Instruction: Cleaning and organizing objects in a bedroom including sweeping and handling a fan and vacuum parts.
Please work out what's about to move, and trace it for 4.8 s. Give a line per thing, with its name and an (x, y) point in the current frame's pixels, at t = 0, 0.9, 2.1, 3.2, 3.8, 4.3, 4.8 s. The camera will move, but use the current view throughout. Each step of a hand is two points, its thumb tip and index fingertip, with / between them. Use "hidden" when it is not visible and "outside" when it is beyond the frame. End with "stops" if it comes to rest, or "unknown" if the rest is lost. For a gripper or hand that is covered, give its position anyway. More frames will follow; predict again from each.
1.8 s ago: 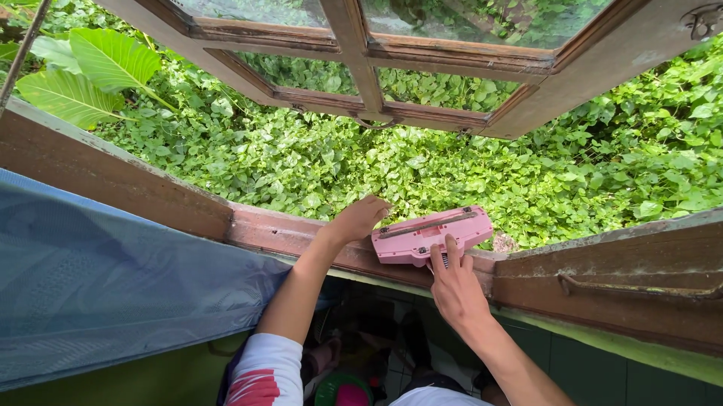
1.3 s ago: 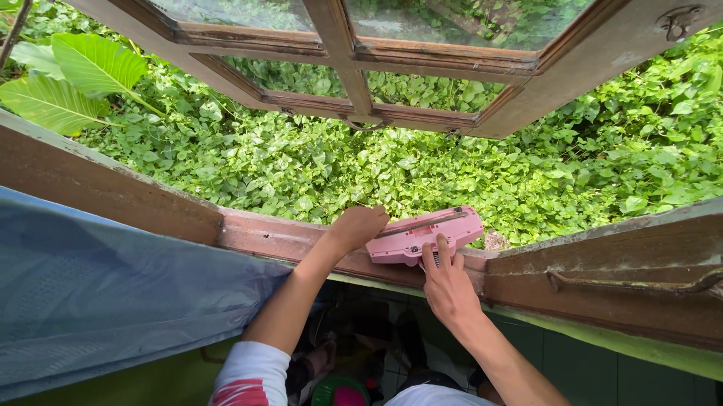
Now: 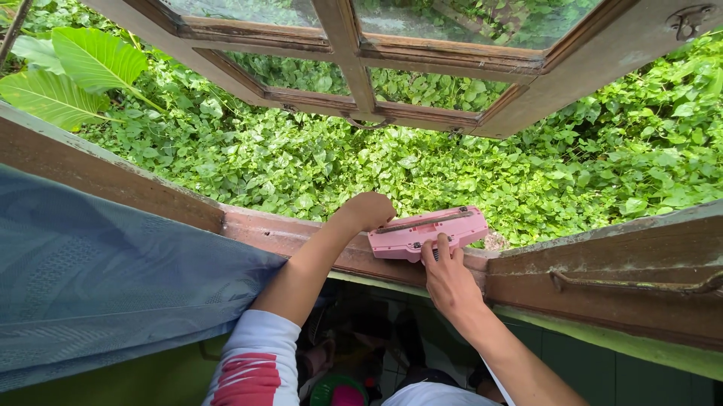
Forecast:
left hand: (382, 221)/(381, 222) (402, 231)/(402, 226) (481, 217)/(477, 212) (431, 221)/(430, 217) (410, 220)/(410, 217) (404, 224)/(405, 221) (403, 224)/(401, 223)
right hand: (436, 277)/(436, 254) (440, 279)/(441, 259) (443, 276)/(444, 251) (436, 269)/(434, 240) (444, 271)/(440, 240) (439, 279)/(432, 223) (441, 276)/(432, 225)

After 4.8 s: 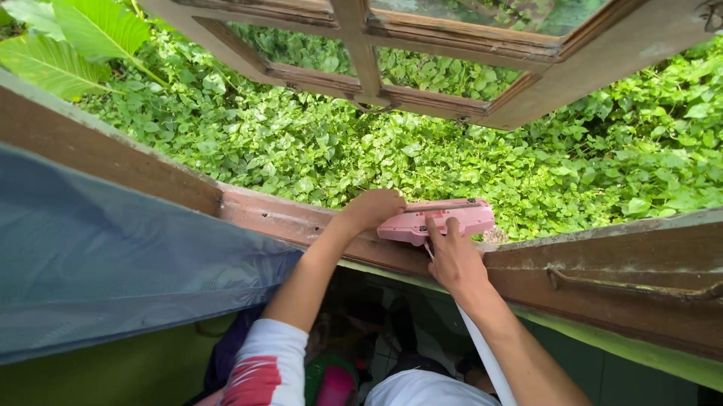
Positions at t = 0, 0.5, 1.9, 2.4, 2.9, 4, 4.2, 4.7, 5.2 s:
left hand: (401, 213)/(400, 212) (405, 208)/(405, 206) (394, 199)/(391, 200) (390, 206)/(389, 206) (381, 199)/(382, 195) (388, 204)/(386, 205) (392, 205)/(386, 209) (459, 193)/(461, 190) (478, 202)/(478, 201)
right hand: (436, 267)/(430, 216) (438, 265)/(431, 213) (440, 258)/(431, 214) (439, 259)/(430, 214) (440, 258)/(431, 216) (437, 255)/(430, 216) (434, 254)/(427, 217) (431, 250)/(430, 218) (437, 256)/(430, 232)

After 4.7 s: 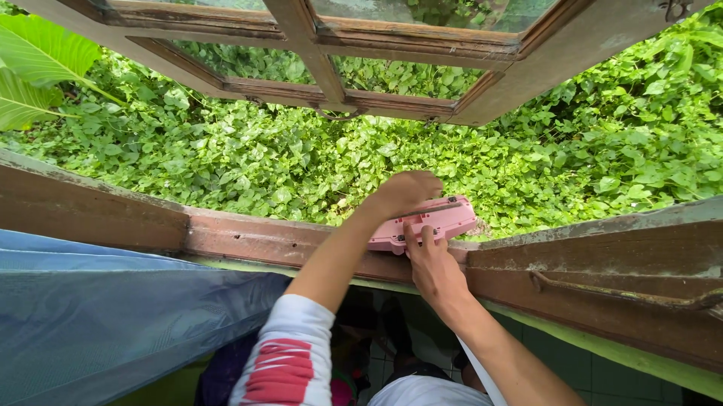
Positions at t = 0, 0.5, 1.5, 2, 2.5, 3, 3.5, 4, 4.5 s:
pink vacuum floor head with tube: (420, 223) (426, 225) (421, 226) (424, 225) (418, 226) (416, 226) (415, 225) (404, 234) (407, 236)
left hand: (435, 194)/(437, 190) (456, 200)/(456, 199) (441, 190)/(443, 185) (445, 193)/(447, 191) (438, 190)/(435, 191) (429, 188)/(432, 187) (414, 173)/(414, 171) (389, 194)/(388, 181) (395, 231)/(396, 225)
right hand: (414, 256)/(409, 223) (420, 260)/(410, 237) (424, 268)/(412, 228) (420, 268)/(410, 229) (416, 279)/(405, 232) (418, 275)/(407, 231) (416, 277)/(408, 233) (413, 285)/(409, 234) (411, 286)/(412, 237)

